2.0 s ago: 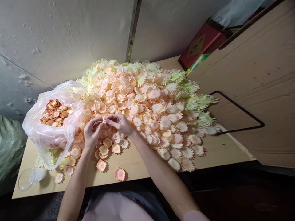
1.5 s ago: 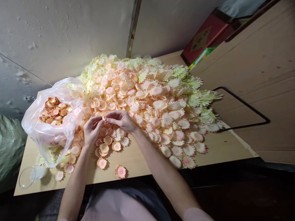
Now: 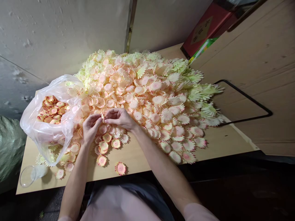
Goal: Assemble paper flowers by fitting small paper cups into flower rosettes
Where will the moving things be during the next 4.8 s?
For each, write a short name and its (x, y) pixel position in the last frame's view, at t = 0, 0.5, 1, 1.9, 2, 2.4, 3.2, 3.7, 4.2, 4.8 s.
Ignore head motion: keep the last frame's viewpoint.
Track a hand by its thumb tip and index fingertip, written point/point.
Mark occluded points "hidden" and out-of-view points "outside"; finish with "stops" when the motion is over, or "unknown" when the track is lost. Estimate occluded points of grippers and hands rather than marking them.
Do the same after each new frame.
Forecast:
small pink paper flower cup: (103, 116) (104, 116) (104, 116) (100, 117) (97, 118) (98, 118) (100, 117) stops
left hand: (102, 120)/(100, 116) (103, 120)/(101, 117) (102, 120)/(102, 120) (96, 118)/(96, 120) (97, 118)/(98, 120) (100, 117)/(99, 121) (99, 118)/(100, 120) (101, 119)/(100, 117) (100, 119)/(101, 117) (95, 117)/(96, 119)
right hand: (106, 124)/(106, 117) (106, 123)/(107, 117) (107, 120)/(109, 115) (106, 118)/(108, 117) (105, 118)/(109, 114) (110, 114)/(110, 118) (103, 120)/(103, 118) (103, 118)/(102, 119) (103, 118)/(101, 119) (106, 116)/(106, 118)

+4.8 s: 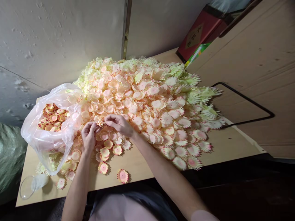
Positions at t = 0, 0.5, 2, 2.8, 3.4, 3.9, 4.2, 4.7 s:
left hand: (95, 124)/(97, 125) (99, 125)/(99, 124) (101, 126)/(101, 124) (101, 126)/(102, 124) (102, 127)/(101, 124) (97, 125)/(97, 125) (100, 127)/(99, 125) (97, 125)/(96, 125)
right hand: (106, 122)/(106, 124) (103, 123)/(103, 125) (102, 123)/(102, 125) (103, 124)/(102, 126) (104, 124)/(103, 126) (106, 121)/(106, 123) (101, 127)/(106, 125) (110, 121)/(111, 124)

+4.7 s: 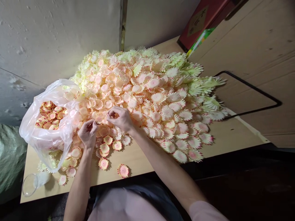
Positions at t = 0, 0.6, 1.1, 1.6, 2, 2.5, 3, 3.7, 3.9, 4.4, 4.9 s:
small pink paper flower cup: (96, 122) (96, 121) (101, 120) (102, 119) (104, 120) (104, 120) (95, 119) (100, 119) stops
left hand: (96, 122)/(95, 122) (95, 122)/(93, 120) (101, 122)/(95, 116) (101, 123)/(99, 120) (104, 124)/(103, 120) (102, 125)/(102, 123) (97, 121)/(94, 118) (99, 122)/(97, 119) stops
right hand: (108, 117)/(110, 120) (109, 116)/(103, 119) (103, 121)/(103, 117) (104, 119)/(106, 121) (109, 114)/(111, 119) (110, 111)/(113, 117) (109, 111)/(112, 102) (103, 121)/(99, 121) (103, 121)/(100, 120) stops

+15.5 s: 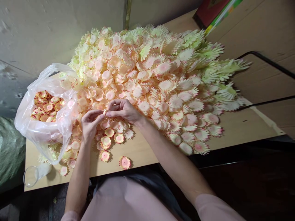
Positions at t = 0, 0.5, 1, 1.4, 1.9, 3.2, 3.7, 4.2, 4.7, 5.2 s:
right hand: (108, 116)/(109, 110) (108, 117)/(110, 111) (108, 115)/(114, 110) (106, 113)/(116, 108) (106, 112)/(114, 108) (105, 113)/(111, 111) (104, 114)/(112, 109) (105, 112)/(110, 109) (106, 112)/(110, 111) (105, 112)/(111, 109)

